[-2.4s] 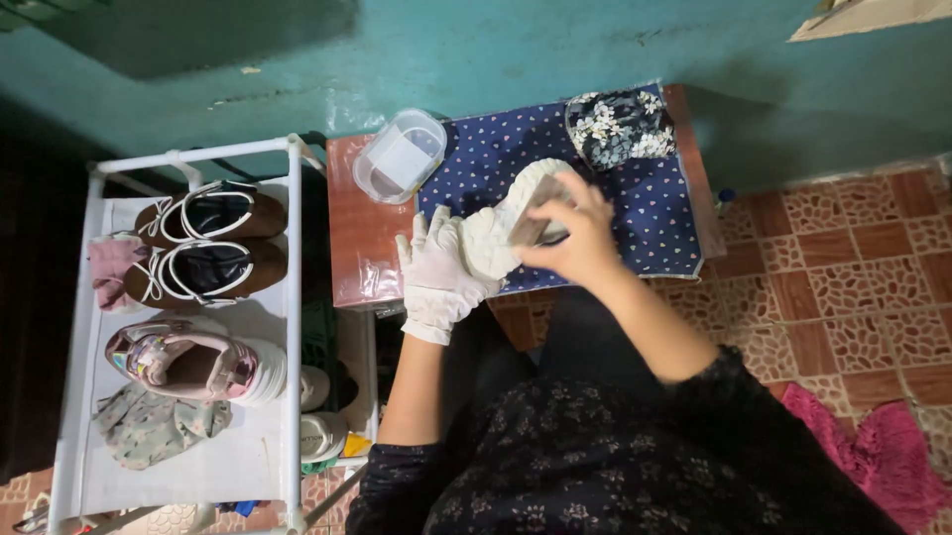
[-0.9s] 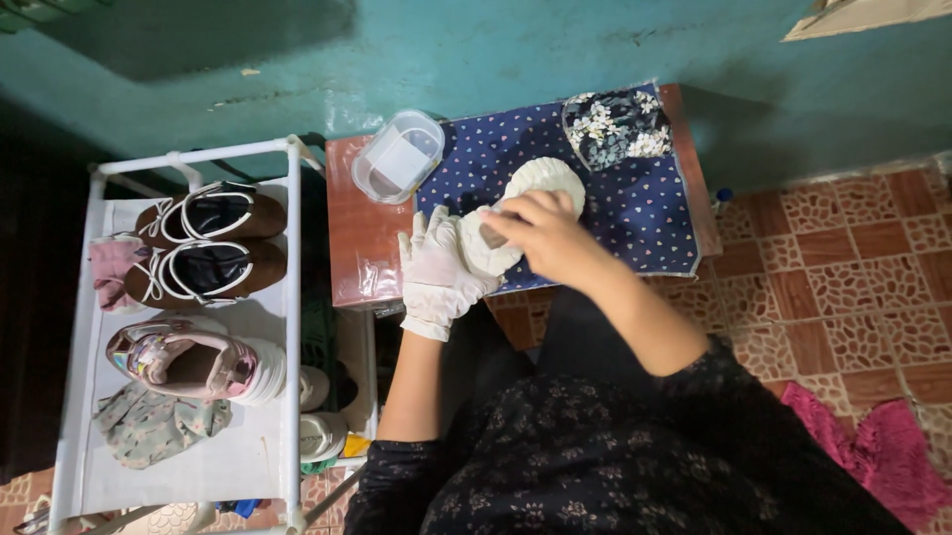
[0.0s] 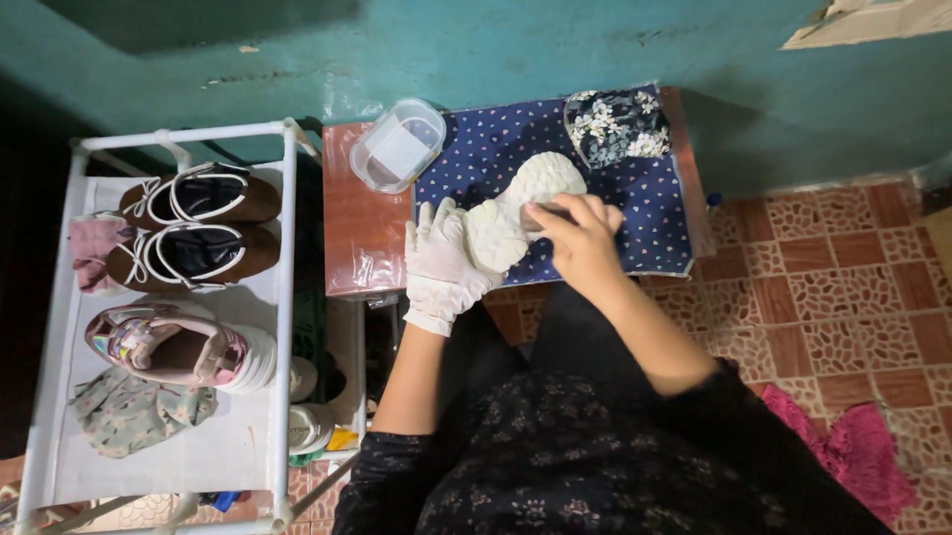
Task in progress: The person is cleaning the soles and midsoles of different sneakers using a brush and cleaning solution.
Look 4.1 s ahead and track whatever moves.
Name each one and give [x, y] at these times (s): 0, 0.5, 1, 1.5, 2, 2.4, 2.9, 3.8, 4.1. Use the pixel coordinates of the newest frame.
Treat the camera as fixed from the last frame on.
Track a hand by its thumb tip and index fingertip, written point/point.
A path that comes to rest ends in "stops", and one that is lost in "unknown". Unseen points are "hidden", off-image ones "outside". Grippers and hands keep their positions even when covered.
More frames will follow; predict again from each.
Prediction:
small brown scrub brush: [547, 215] [524, 213] [528, 205] [537, 182] [534, 182] [538, 216] [543, 224] [552, 228] [568, 212]
left hand: [492, 276]/[463, 217] [488, 276]/[464, 215] [498, 254]/[472, 209] [492, 249]/[475, 224] [492, 247]/[479, 230] [494, 243]/[477, 227] [490, 248]/[478, 230] [486, 240]/[481, 236] [485, 235]/[483, 236]
right hand: [553, 230]/[529, 211] [523, 222]/[500, 220] [523, 216]/[499, 207] [537, 189]/[518, 178] [532, 192]/[511, 177] [527, 227]/[512, 225] [528, 236]/[514, 234] [543, 236]/[527, 234] [558, 223]/[546, 216]

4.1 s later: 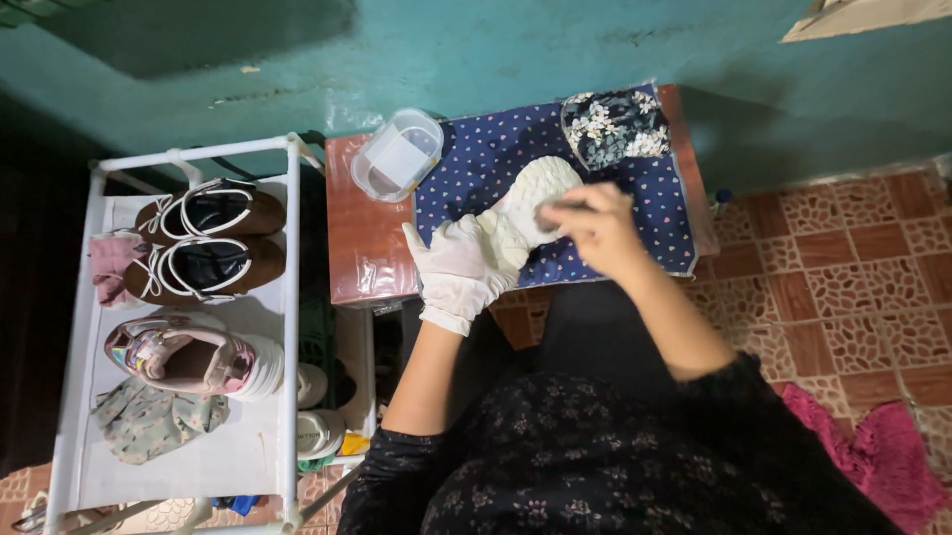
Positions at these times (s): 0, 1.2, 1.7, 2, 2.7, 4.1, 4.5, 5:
small brown scrub brush: [562, 213] [561, 228] [577, 216] [585, 207] [582, 210] [558, 191] [532, 198] [549, 161]
right hand: [553, 224]/[540, 218] [538, 241]/[545, 231] [553, 223]/[565, 214] [569, 217]/[580, 202] [554, 236]/[569, 202] [542, 219]/[573, 165] [517, 226]/[534, 174] [533, 191]/[555, 136]

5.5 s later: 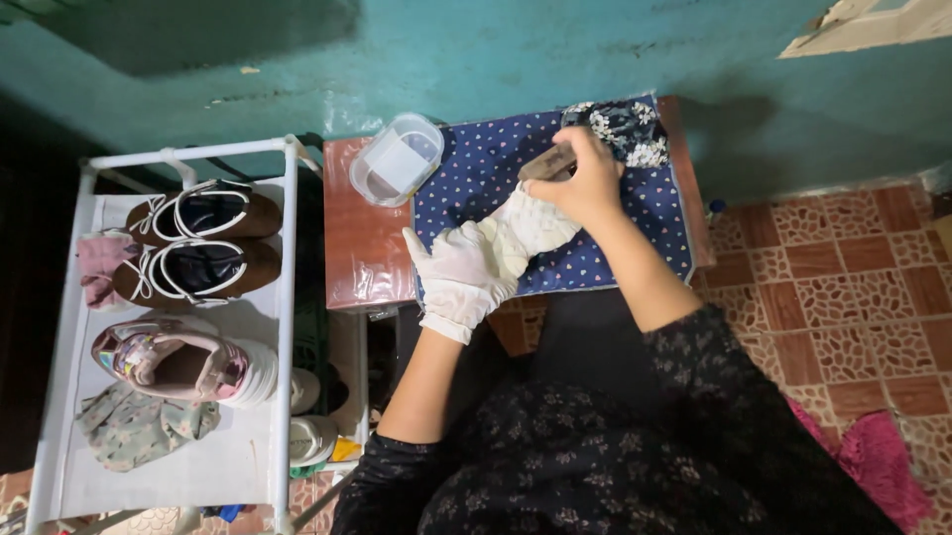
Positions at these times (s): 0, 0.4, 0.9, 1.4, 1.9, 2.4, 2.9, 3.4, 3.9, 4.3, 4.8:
small brown scrub brush: [547, 163] [532, 177] [549, 172] [550, 182] [545, 161] [546, 168] [578, 211] [562, 165] [576, 194] [597, 224] [573, 175]
left hand: [479, 256]/[474, 246] [483, 256]/[476, 246] [478, 248]/[475, 247] [482, 243]/[475, 243] [479, 241]/[474, 246] [478, 248]/[476, 246] [475, 244]/[477, 242] [476, 243]/[478, 247] [467, 228]/[473, 246] [481, 229]/[478, 247] [475, 239]/[476, 251]
right hand: [531, 190]/[556, 141] [515, 199]/[534, 150] [531, 203]/[553, 148] [535, 209]/[553, 158] [527, 182]/[555, 142] [531, 189]/[558, 149] [566, 237]/[591, 195] [547, 179]/[562, 150] [559, 215]/[567, 179] [578, 251]/[583, 217] [556, 191]/[564, 164]

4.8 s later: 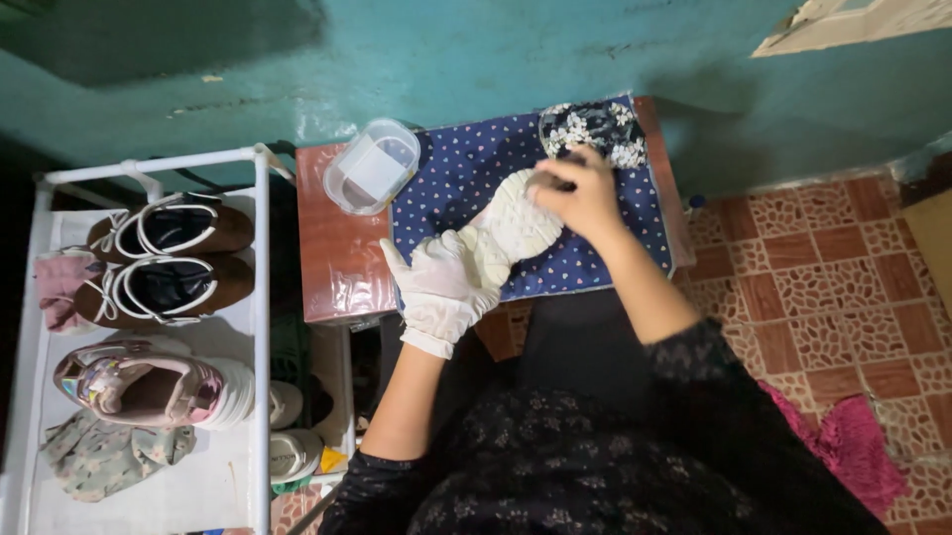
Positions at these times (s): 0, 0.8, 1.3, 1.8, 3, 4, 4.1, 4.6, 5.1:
small brown scrub brush: [552, 177] [569, 186] [574, 199] [581, 212] [543, 165] [567, 184] [572, 184] [575, 206] [571, 217]
right hand: [535, 194]/[542, 167] [547, 200]/[552, 169] [551, 220]/[554, 186] [560, 235]/[564, 201] [527, 181]/[533, 154] [549, 204]/[556, 175] [548, 202]/[556, 175] [555, 224]/[561, 194] [551, 237]/[561, 205]

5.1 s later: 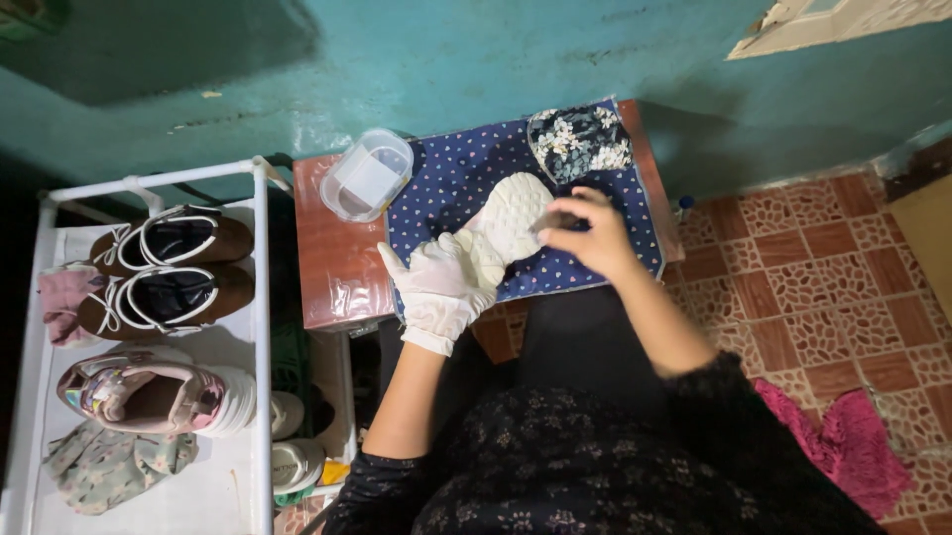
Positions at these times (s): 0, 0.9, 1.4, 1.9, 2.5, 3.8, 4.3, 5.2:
small brown scrub brush: [561, 220] [533, 212] [517, 193] [506, 194] [501, 235] [519, 235] [537, 219] [569, 230]
left hand: [447, 250]/[450, 253] [447, 251]/[448, 257] [446, 256]/[449, 258] [447, 259]/[448, 257] [448, 254]/[448, 260] [479, 305]/[429, 239] [478, 294]/[437, 232] [452, 264]/[442, 244]
right hand: [542, 240]/[550, 209] [514, 236]/[521, 201] [501, 214]/[507, 178] [485, 216]/[487, 182] [480, 270]/[477, 236] [497, 269]/[499, 235] [521, 242]/[527, 207] [576, 211]/[574, 217]

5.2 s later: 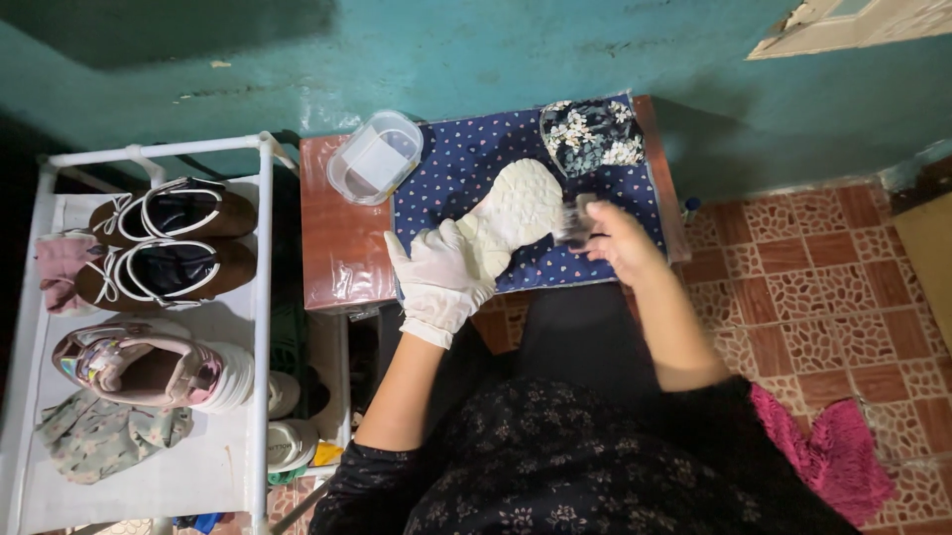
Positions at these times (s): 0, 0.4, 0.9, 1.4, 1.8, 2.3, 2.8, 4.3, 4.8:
small brown scrub brush: [577, 221] [587, 186] [581, 180] [543, 183] [504, 208] [492, 222] [498, 229] [588, 181] [576, 184]
left hand: [459, 249]/[450, 229] [455, 249]/[450, 236] [450, 243]/[448, 236] [449, 240]/[450, 236] [453, 249]/[453, 242] [471, 253]/[452, 243] [476, 259]/[451, 238] [449, 246]/[450, 234] [455, 254]/[449, 229]
right hand: [586, 202]/[583, 209] [593, 198]/[597, 161] [591, 194]/[591, 159] [523, 203]/[551, 165] [494, 244]/[498, 181] [479, 257]/[483, 198] [486, 266]/[487, 203] [570, 182]/[605, 148] [596, 164]/[597, 177]

